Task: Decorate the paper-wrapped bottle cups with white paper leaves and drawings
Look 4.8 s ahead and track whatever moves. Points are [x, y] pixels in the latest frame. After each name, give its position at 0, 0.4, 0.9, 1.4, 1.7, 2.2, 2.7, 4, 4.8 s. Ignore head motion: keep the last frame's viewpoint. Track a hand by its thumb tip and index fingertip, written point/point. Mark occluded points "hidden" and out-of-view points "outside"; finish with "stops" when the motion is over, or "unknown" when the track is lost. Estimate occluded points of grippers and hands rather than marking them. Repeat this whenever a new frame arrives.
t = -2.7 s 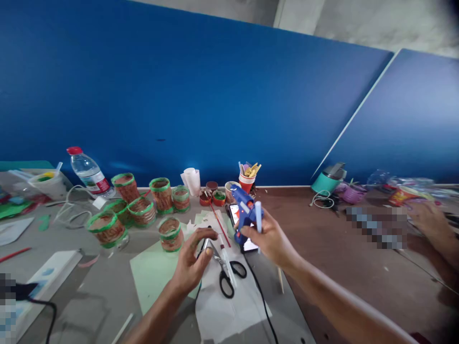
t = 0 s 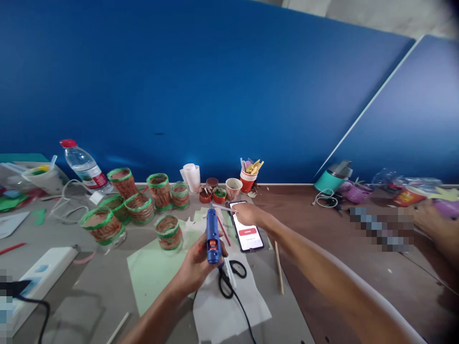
blue hot glue gun: [213, 239] [213, 239] [213, 236] [209, 233] [207, 231] [207, 232] [205, 232] [206, 229] [205, 223]
long translucent glue stick: [225, 208] [250, 181] [305, 201] [283, 206] [284, 206] [266, 266] [247, 285] [235, 299] [261, 269]
left hand: [223, 255]/[222, 238] [223, 256]/[222, 237] [223, 253]/[222, 238] [219, 247]/[218, 234] [217, 241]/[215, 232] [217, 236]/[216, 236] [213, 234]/[210, 234] [219, 244]/[211, 230] [215, 241]/[212, 223]
right hand: [231, 217]/[232, 214] [247, 188]/[243, 191] [281, 192]/[272, 190] [257, 199]/[249, 197] [236, 217]/[240, 232] [234, 254]/[225, 257] [223, 254]/[219, 263] [211, 273]/[204, 263] [214, 226]/[210, 210]

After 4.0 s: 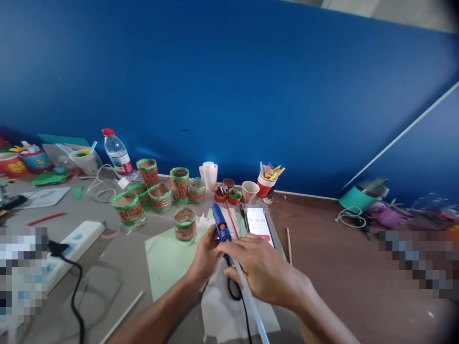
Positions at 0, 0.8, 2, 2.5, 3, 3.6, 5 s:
blue hot glue gun: [222, 226] [223, 220] [224, 219] [224, 220] [223, 219] [235, 213] [245, 205]
long translucent glue stick: [250, 299] [280, 275] hidden [279, 267] [285, 265] [292, 263] [325, 252]
left hand: [234, 242]/[227, 228] [232, 239]/[228, 221] [231, 237]/[226, 218] [232, 238]/[226, 218] [230, 236]/[223, 219] [224, 233]/[216, 216] [178, 220]/[163, 203]
right hand: [226, 269]/[219, 258] [233, 223]/[228, 208] unknown

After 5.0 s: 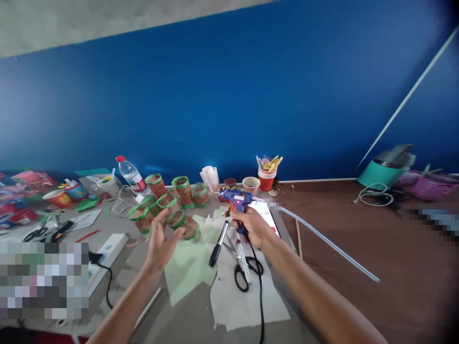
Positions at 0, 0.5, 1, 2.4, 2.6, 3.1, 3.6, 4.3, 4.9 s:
blue hot glue gun: [237, 201] [235, 203] [239, 197] [245, 195] [245, 195] [238, 205] [241, 199] [241, 206] [239, 209]
long translucent glue stick: [319, 235] [317, 233] [323, 249] [318, 237] [317, 239] [297, 251] [306, 239] [312, 235] [306, 238]
brown paper-wrapped bottle cup with green rims: [184, 225] [185, 216] [199, 211] [206, 206] [208, 208] [215, 217] [209, 213] stops
left hand: [179, 223]/[167, 210] [174, 221]/[167, 213] [180, 208]/[181, 206] [211, 220]/[210, 206] [208, 223]/[212, 208] [204, 226]/[220, 217] [198, 222]/[213, 216] [194, 221]/[209, 216] [201, 225]/[208, 213]
right hand: [230, 214]/[230, 209] [227, 216]/[229, 213] [230, 208]/[231, 206] [232, 206]/[234, 203] [232, 206]/[233, 203] [224, 213]/[225, 215] [227, 209]/[229, 209] [231, 218]/[233, 217] [231, 219]/[235, 219]

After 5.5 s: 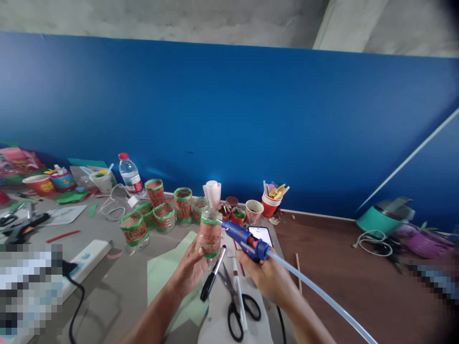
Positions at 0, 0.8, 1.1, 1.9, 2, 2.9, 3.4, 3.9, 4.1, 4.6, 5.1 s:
blue hot glue gun: [247, 241] [248, 239] [249, 239] [250, 236] [253, 237] [250, 240] [248, 241] [249, 238] [249, 237] [238, 236] [266, 252]
long translucent glue stick: [323, 293] [325, 292] [328, 292] [332, 288] [335, 288] [333, 293] [332, 296] [332, 292] [332, 287] [258, 310] [245, 322]
brown paper-wrapped bottle cup with green rims: [209, 235] [208, 235] [207, 236] [204, 237] [204, 235] [209, 236] [207, 236] [204, 237] [203, 238] [186, 222] [194, 224]
left hand: [203, 249]/[210, 233] [201, 249]/[207, 232] [200, 249]/[209, 237] [192, 248]/[206, 242] [192, 247]/[205, 241] [200, 251]/[209, 233] [196, 251]/[207, 239] [191, 251]/[205, 243] [189, 250]/[205, 244] [178, 237]/[190, 228] [184, 239]/[195, 233]
right hand: [240, 250]/[244, 258] [240, 248]/[248, 261] [240, 250]/[251, 264] stops

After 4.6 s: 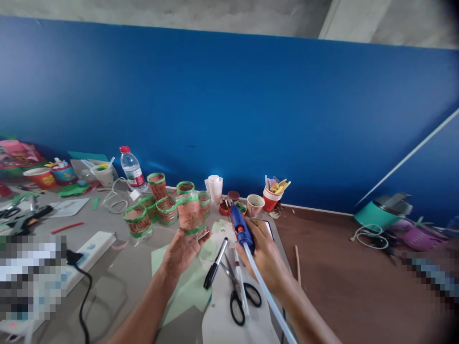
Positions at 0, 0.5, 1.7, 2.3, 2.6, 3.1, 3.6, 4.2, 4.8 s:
blue hot glue gun: [241, 227] [267, 243] [305, 285] stops
long translucent glue stick: [267, 291] [250, 306] outside stops
brown paper-wrapped bottle cup with green rims: [190, 214] [197, 216] [202, 218] [189, 210] [193, 215] [194, 216] [195, 216] [215, 233] [219, 234]
pale paper leaf cutout: hidden hidden hidden hidden hidden hidden [212, 234] [244, 209] [238, 206]
left hand: [182, 228]/[194, 220] [188, 230]/[199, 225] [194, 234]/[202, 229] [183, 228]/[192, 223] [186, 230]/[194, 225] [186, 229]/[198, 223] [187, 230]/[198, 223] [204, 240]/[216, 236] [206, 242]/[216, 236]
right hand: [240, 241]/[239, 217] [274, 257]/[270, 240] [240, 259]/[232, 256] [210, 249]/[218, 242] [212, 246]/[215, 239] [209, 241]/[209, 239] [215, 243]/[212, 241] [244, 220]/[246, 197] [240, 216]/[241, 198]

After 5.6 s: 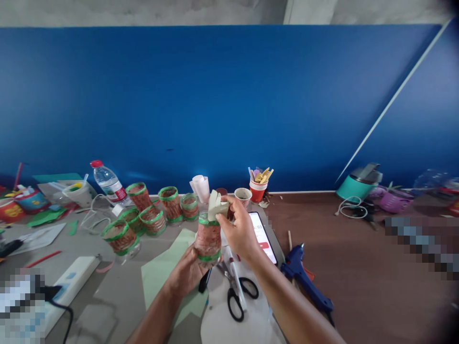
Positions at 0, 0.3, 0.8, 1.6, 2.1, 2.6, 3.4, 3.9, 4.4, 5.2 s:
brown paper-wrapped bottle cup with green rims: [208, 238] [208, 238] [207, 239] [206, 238] [204, 240] [205, 242] [203, 232] [199, 231] [195, 231] [205, 230]
left hand: [196, 250]/[207, 240] [196, 250]/[207, 245] [196, 249]/[209, 240] [193, 249]/[206, 238] [190, 250]/[208, 243] [190, 251]/[207, 243] [198, 247]/[200, 229] [205, 245]/[190, 227] [203, 242]/[185, 228] [203, 245]/[195, 225]
right hand: [220, 215]/[218, 199] [220, 215]/[218, 199] [216, 218]/[223, 195] [216, 215]/[225, 194] [215, 216]/[219, 200] [218, 218]/[217, 203] [218, 214]/[217, 211] [211, 219]/[210, 211] [205, 222]/[202, 214] [217, 220]/[211, 210]

